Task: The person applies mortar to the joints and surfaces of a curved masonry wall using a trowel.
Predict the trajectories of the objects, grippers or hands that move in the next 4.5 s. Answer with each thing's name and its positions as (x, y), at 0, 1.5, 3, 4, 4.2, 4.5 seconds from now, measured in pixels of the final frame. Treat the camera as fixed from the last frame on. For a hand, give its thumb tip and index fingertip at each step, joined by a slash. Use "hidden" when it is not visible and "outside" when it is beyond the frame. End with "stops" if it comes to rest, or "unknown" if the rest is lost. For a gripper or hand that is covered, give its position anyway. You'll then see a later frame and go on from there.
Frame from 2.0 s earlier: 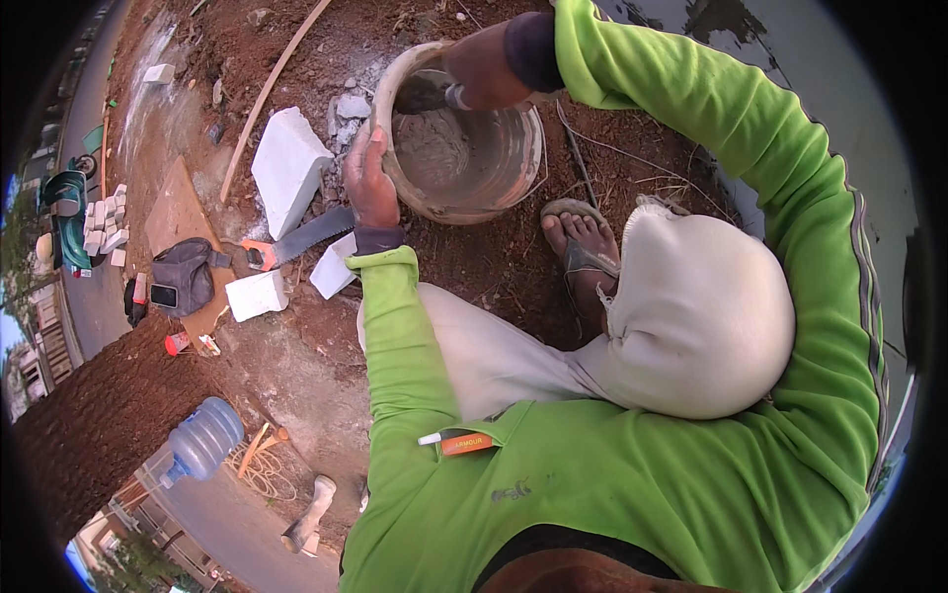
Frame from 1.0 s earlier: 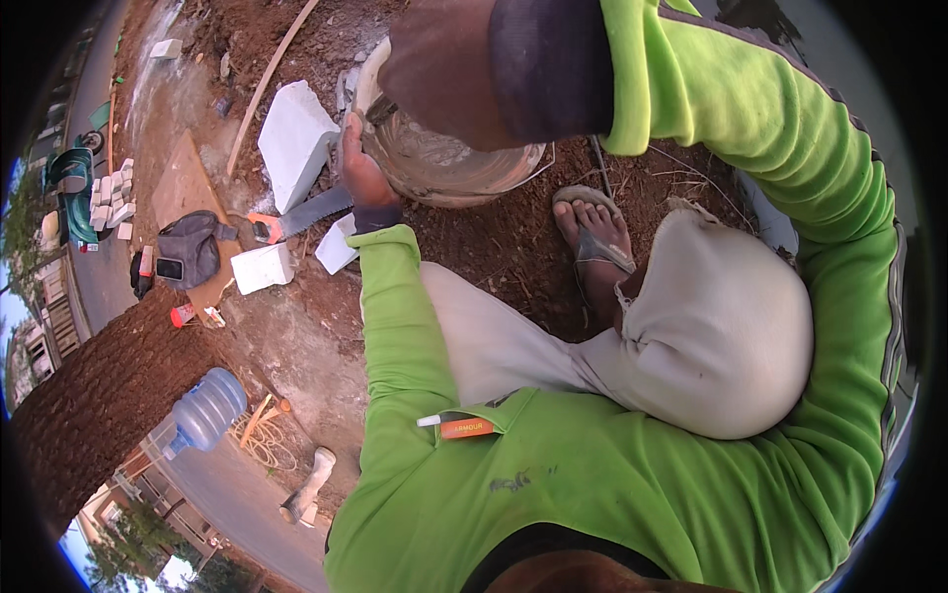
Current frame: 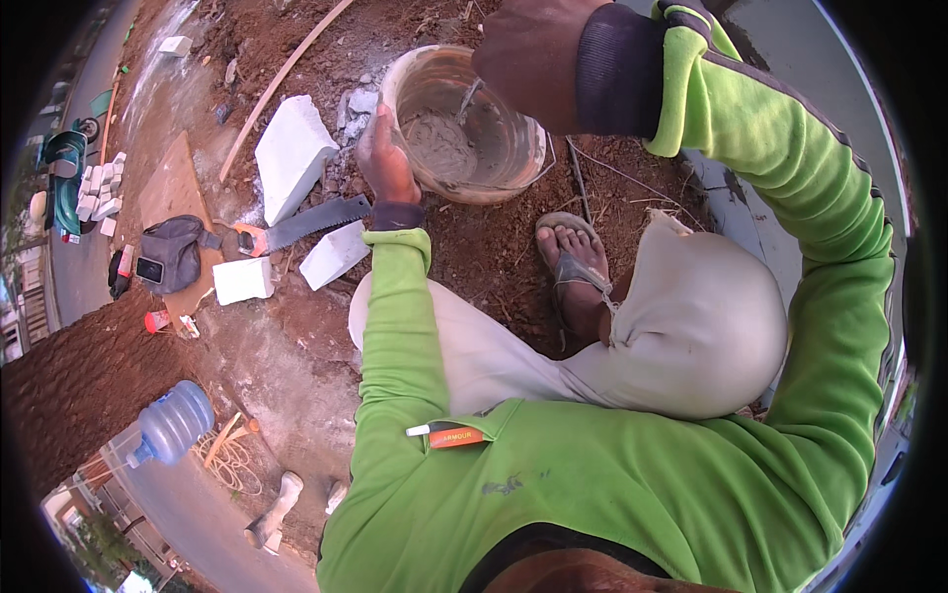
mortar bucket: (462, 125) (475, 108) (454, 133) (464, 168) (476, 158) (437, 130)
masonry trowel: (468, 101) (433, 160) (507, 150) (509, 132) (523, 135) (513, 124)
left hand: (377, 110)/(389, 99) (370, 117)/(388, 111) (389, 122)/(389, 111) (383, 150)/(382, 142) (398, 151)/(401, 130) (362, 150)/(366, 139)
right hand: (529, 87)/(527, 83) (508, 181)/(516, 185) (551, 165)/(546, 160) (551, 150)/(549, 144) (573, 157)/(568, 156) (564, 165)/(554, 133)

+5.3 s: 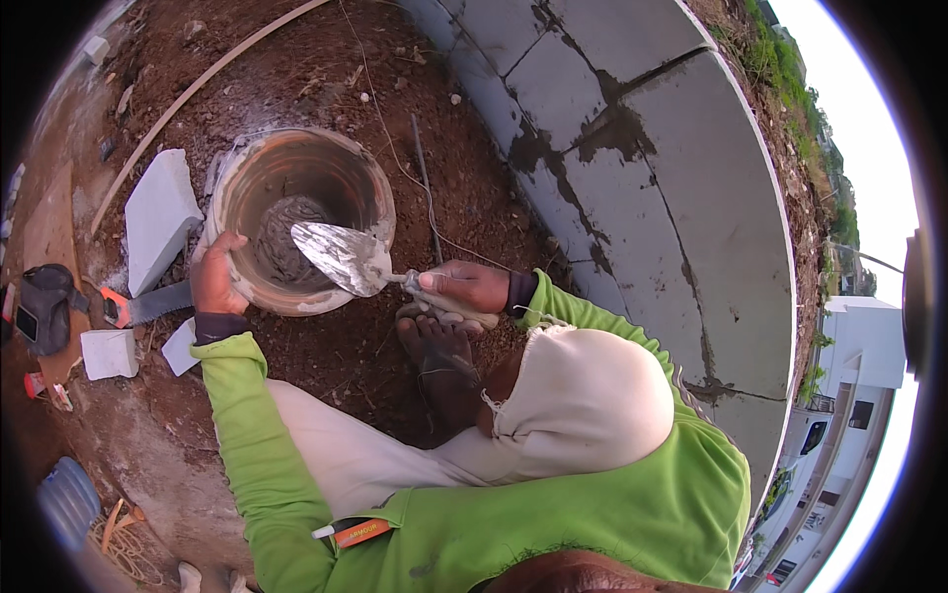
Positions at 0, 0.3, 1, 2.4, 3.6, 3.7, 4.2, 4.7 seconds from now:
mortar bucket: (301, 221) (298, 225) (325, 237) (301, 227) stops
masonry trowel: (370, 268) (483, 273) (437, 244) (477, 189) (528, 131) (515, 115) (542, 102) (540, 90)
left hand: (238, 238)/(240, 214) (237, 241)/(233, 216) (278, 217)/(281, 188) (238, 230)/(239, 205) (230, 237)/(231, 216) (232, 233)/(235, 213) (230, 245)/(230, 221) (227, 237)/(230, 218)
right hand: (424, 281)/(430, 319) (529, 301)/(531, 301) (486, 242)/(460, 218) (494, 234)/(496, 218) (522, 152)/(523, 155) (508, 136)/(515, 135) (540, 120)/(541, 121) (541, 110)/(539, 120)

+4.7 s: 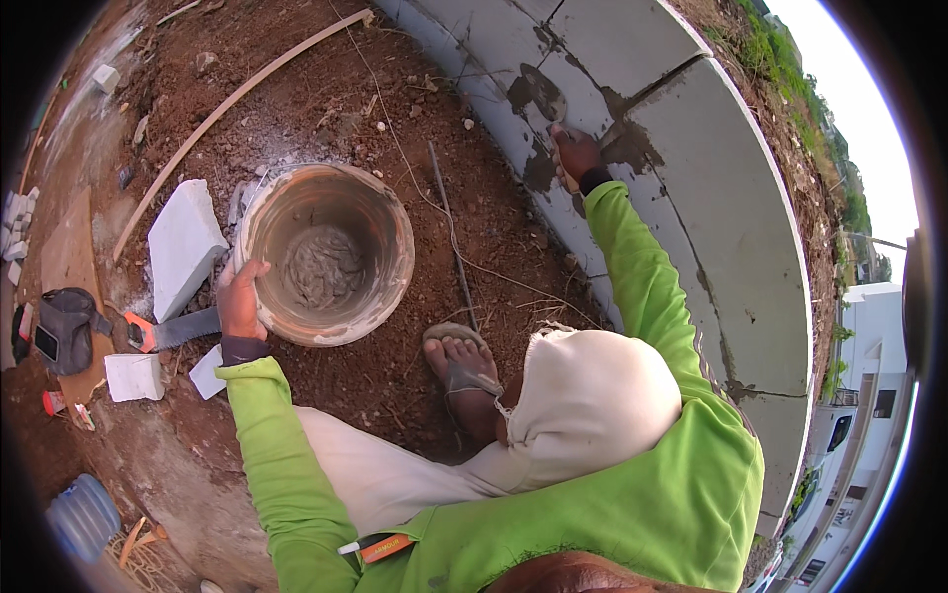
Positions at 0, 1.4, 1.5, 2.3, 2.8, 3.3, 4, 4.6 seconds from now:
mortar bucket: (324, 255) (329, 250) (326, 249) (335, 255) (365, 256) (366, 266) (360, 250) (360, 251)
masonry trowel: (551, 110) (538, 128) (533, 123) (471, 228) (465, 232) (443, 299) (442, 250) (387, 252)
left hand: (257, 262)/(259, 243) (264, 259)/(264, 240) (262, 257)/(264, 238) (285, 255)/(282, 228) (338, 249)/(339, 222) (344, 241)/(344, 206) (322, 234)/(323, 210) (332, 236)/(331, 216)
right hand: (554, 130)/(552, 139) (535, 153)/(550, 149) (532, 144)/(549, 139) (509, 241)/(508, 210) (521, 229)/(495, 204) (491, 299)/(467, 277) (488, 266)/(474, 237) (420, 245)/(422, 240)

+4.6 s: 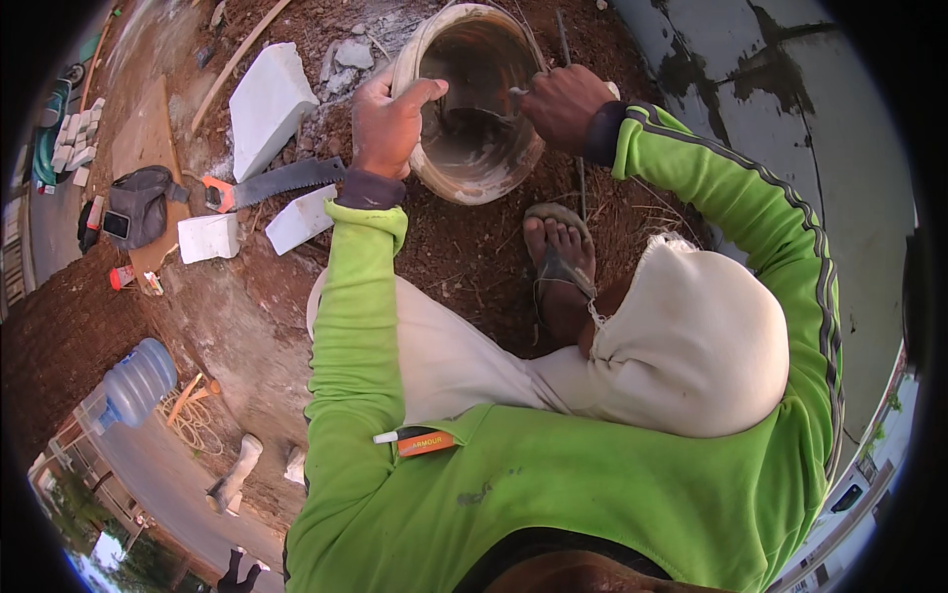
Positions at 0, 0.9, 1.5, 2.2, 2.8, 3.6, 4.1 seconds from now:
mortar bucket: (470, 104) (464, 98) (461, 97) (451, 98) (445, 99) stops
masonry trowel: (501, 113) (581, 101) outside outside (801, 76) (793, 83) (780, 67)
left hand: (437, 83)/(437, 63) (408, 80)/(401, 60) (405, 88)/(399, 64) (386, 93)/(382, 67) (374, 96)/(374, 72) (369, 97)/(371, 76) (368, 98)/(368, 78)
right hand: (540, 111)/(542, 107) (592, 145)/(597, 126) outside/(703, 10) outside (781, 106)/(768, 117) (778, 114)/(781, 123) (753, 91)/(768, 96)

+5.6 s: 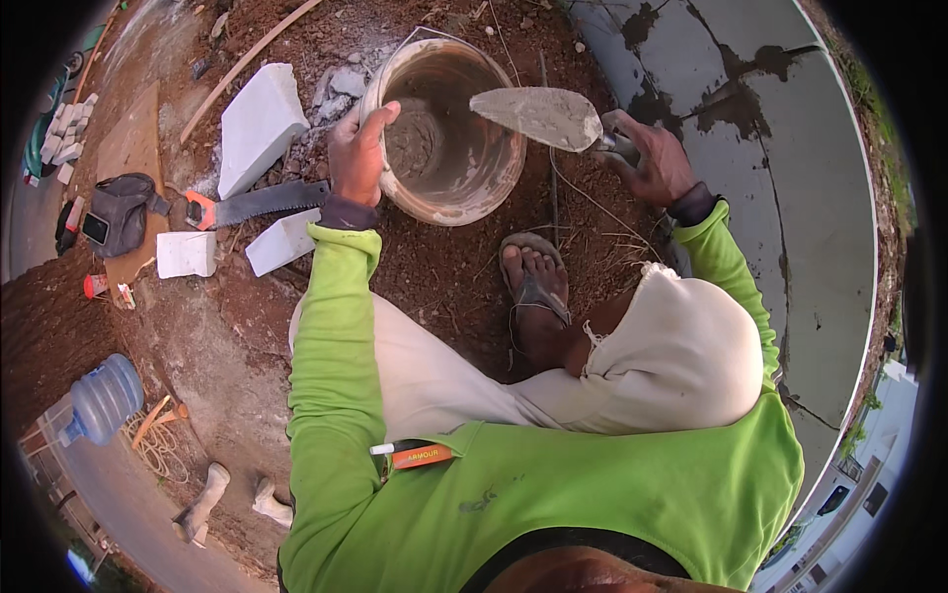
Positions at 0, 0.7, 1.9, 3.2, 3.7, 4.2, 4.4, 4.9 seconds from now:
mortar bucket: (443, 132) (447, 133) (438, 133) (428, 129) (427, 129) stops
masonry trowel: (572, 126) (472, 144) (790, 130) (801, 102) (739, 44) outside outside outside
left hand: (386, 109)/(389, 98) (402, 109)/(405, 98) (381, 116)/(379, 98) (364, 119)/(365, 103) (365, 122)/(366, 101) (355, 130)/(355, 109) (357, 123)/(360, 105) (356, 122)/(359, 105)
right hand: (607, 150)/(606, 119) (502, 147)/(493, 124) (766, 160)/(763, 175) (774, 123)/(779, 131) (723, 72)/(726, 82) outside outside/(699, 7) outside

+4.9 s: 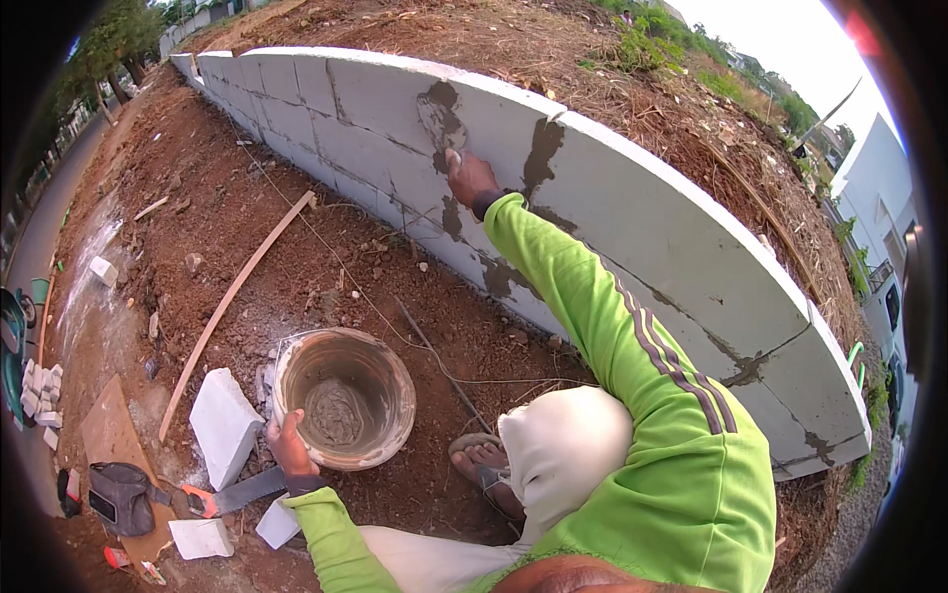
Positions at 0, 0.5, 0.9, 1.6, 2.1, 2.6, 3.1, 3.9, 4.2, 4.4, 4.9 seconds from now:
masonry trowel: (446, 136) (463, 148) (459, 160) (467, 156) (467, 146) (424, 287) (379, 378) (385, 402) (423, 293) (472, 220) (472, 151)
left hand: (298, 411)/(294, 396) (297, 415)/(294, 402) (298, 417)/(292, 400) (298, 419)/(294, 404) (300, 415)/(294, 399) (307, 405)/(304, 391) (326, 406)/(324, 392) (300, 399)/(305, 390) (294, 412)/(290, 399) (301, 411)/(293, 396) (301, 422)/(292, 405)
right hand: (451, 153)/(459, 165) (458, 178)/(473, 175) (456, 185)/(470, 184) (462, 185)/(479, 179) (469, 175)/(480, 170) (453, 310)/(453, 289) (400, 364)/(389, 353) (423, 418)/(411, 400) (447, 323)/(449, 309) (475, 255)/(483, 251) (483, 166)/(485, 181)

